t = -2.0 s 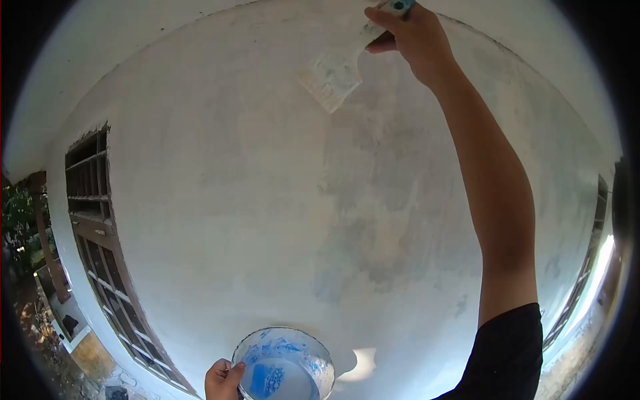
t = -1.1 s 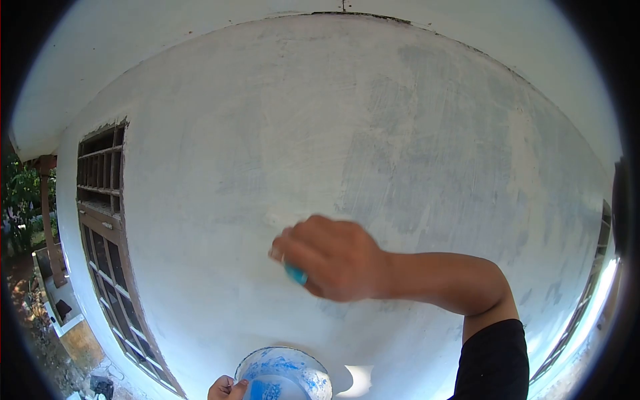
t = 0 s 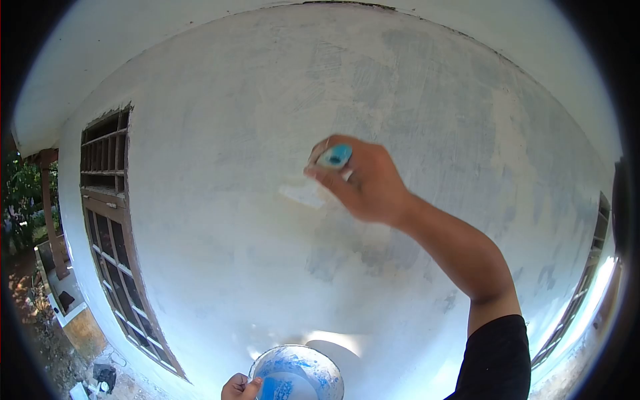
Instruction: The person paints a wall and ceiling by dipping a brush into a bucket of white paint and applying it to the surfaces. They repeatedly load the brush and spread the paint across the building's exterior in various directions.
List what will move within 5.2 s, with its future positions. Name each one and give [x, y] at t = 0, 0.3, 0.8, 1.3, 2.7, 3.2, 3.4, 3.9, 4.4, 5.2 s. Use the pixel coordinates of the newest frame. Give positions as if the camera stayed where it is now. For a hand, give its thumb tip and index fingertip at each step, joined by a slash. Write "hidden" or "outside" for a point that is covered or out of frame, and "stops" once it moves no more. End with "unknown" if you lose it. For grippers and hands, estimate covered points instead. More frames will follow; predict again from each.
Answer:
wide paintbrush with teal-tipped handle: [318, 180] [360, 38] [337, 201] [377, 360] [342, 351] [391, 263] [413, 108] outside [398, 84] outside
blue paint bucket with white stains: [295, 381] [302, 380] [314, 386] [329, 383] [338, 365] [343, 344] [345, 324] [339, 308] [314, 313] [295, 313]
left hand: [255, 379]/[255, 390] [263, 382]/[260, 395] [273, 387]/[272, 395] [289, 375]/[283, 384] [311, 360]/[302, 370] [304, 326]/[299, 337] [299, 310]/[294, 323] [298, 305]/[292, 322] [276, 313]/[266, 322] [255, 315]/[247, 330]
right hand: [311, 173]/[320, 168] [359, 13]/[369, 13] [339, 202]/[340, 202] [391, 370]/[386, 356] [345, 354]/[344, 346] [400, 254]/[397, 248] [433, 64]/[430, 63] outside [397, 102]/[399, 96] outside

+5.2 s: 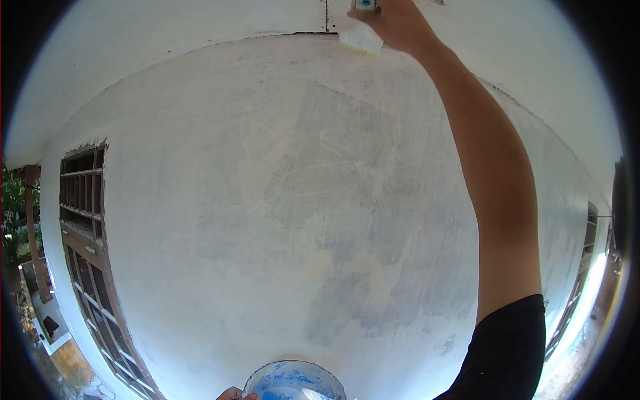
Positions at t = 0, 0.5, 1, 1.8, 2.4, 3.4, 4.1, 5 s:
wide paintbrush with teal-tipped handle: [363, 26] [382, 181] [357, 393] outside outside [398, 249] [337, 40] [361, 47]
blue paint bucket with white stains: [294, 387] [299, 391] outside outside outside outside [270, 385] [277, 394]
left hand: [255, 393]/outside [260, 398]/outside outside outside outside outside [232, 390]/[229, 399] unknown
right hand: [354, 14]/[367, 6] [388, 197]/[393, 185] outside/[364, 393] outside outside [435, 219]/[425, 211] [333, 4]/[351, 4] unknown

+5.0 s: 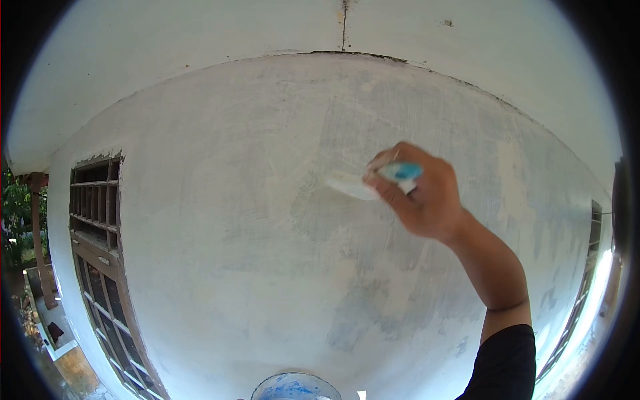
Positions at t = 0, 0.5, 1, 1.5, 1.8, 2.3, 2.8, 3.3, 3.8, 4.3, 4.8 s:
wide paintbrush with teal-tipped handle: [383, 67] [399, 73] [396, 363] outside outside outside outside [366, 372] [343, 230] [307, 328] [325, 358]
blue paint bucket with white stains: [305, 399] outside outside outside outside outside outside outside outside outside outside

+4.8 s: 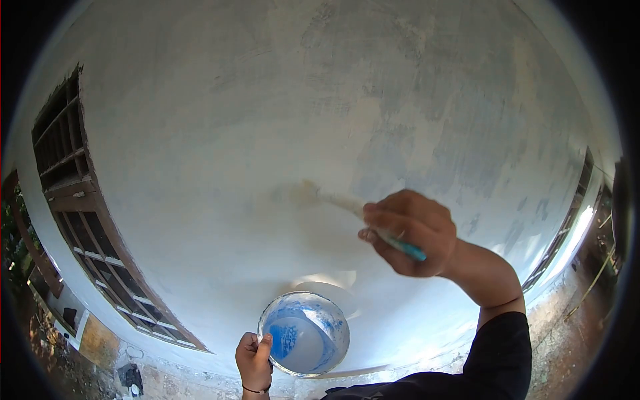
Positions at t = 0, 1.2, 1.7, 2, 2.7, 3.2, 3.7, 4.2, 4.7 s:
wide paintbrush with teal-tipped handle: [358, 209] [345, 316] [333, 330] [336, 321] [329, 205] [294, 243] [258, 236] [257, 244] [303, 345]
blue paint bucket with white stains: [303, 334] [319, 327] [331, 325] [331, 324] [285, 332] [282, 341] [282, 352] [280, 358] [280, 361]
left hand: [267, 334]/[260, 348] [284, 332]/[275, 348] [299, 330]/[291, 344] [300, 331]/[292, 345] [256, 341]/[254, 357] [252, 347]/[248, 362] [254, 357]/[248, 372] [253, 365]/[249, 379] [251, 368]/[245, 382]
right hand: [363, 234]/[372, 226] [350, 319]/[349, 307] [337, 337]/[335, 325] [341, 331]/[339, 321] [337, 198]/[340, 192] [296, 277]/[292, 277] [267, 249]/[262, 239] [260, 283]/[256, 283] [311, 354]/[314, 347]

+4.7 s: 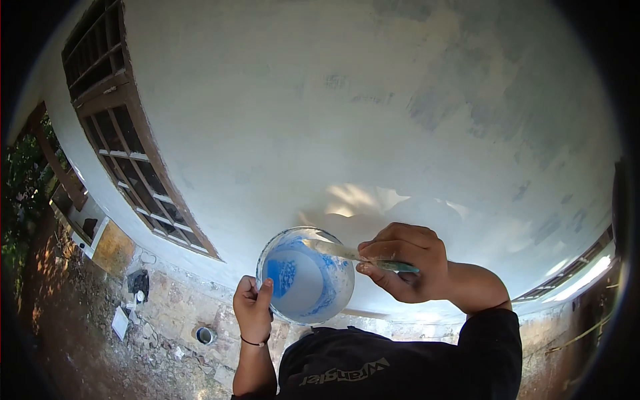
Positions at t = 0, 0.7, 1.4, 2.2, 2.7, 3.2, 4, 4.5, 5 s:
wide paintbrush with teal-tipped handle: [352, 255] [311, 287] [360, 171] [337, 82] [421, 147] [368, 116] [345, 109] [398, 175] [381, 232]
blue paint bucket with white stains: [305, 276] [312, 279] [296, 241] [299, 233] [302, 244] [302, 244] [303, 246] [311, 248] [310, 264]
left hand: [269, 279]/[258, 295] [276, 282]/[263, 297] [250, 238]/[248, 260] [259, 233]/[254, 251] [264, 242]/[257, 260] unknown
right hand: [358, 270]/[366, 259] [314, 295]/[312, 283] [402, 144]/[397, 146] [361, 135]/[362, 127] [438, 189]/[439, 189] [400, 157]/[400, 156] [382, 146]/[378, 143] [416, 214]/[414, 212] [390, 267]/[389, 266]

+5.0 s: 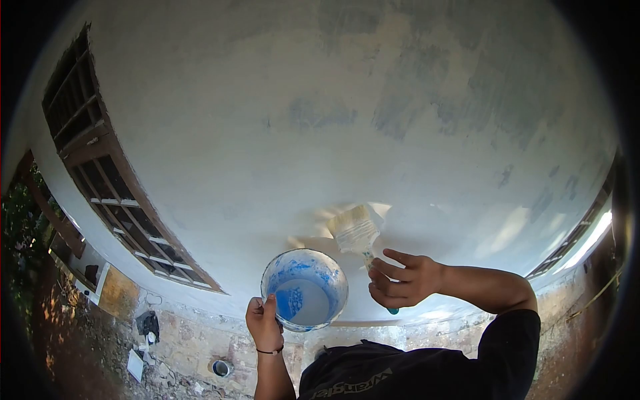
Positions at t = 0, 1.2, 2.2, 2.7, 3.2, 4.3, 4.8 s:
wide paintbrush with teal-tipped handle: [366, 250] [317, 301] [325, 281] [324, 267] hidden outside hidden
blue paint bucket with white stains: [304, 290] [310, 296] [314, 292] [304, 274] [274, 224] [287, 204] [280, 272]
left hand: [271, 294]/[265, 311] [275, 303]/[264, 319] [284, 299]/[273, 315] [264, 276]/[256, 294] [208, 216]/[202, 237] [224, 223]/[226, 226] [232, 291]/[235, 291]
right hand: [381, 282]/[378, 283] [320, 309]/[318, 297] [328, 281]/[332, 272] [330, 257]/[331, 249] unknown

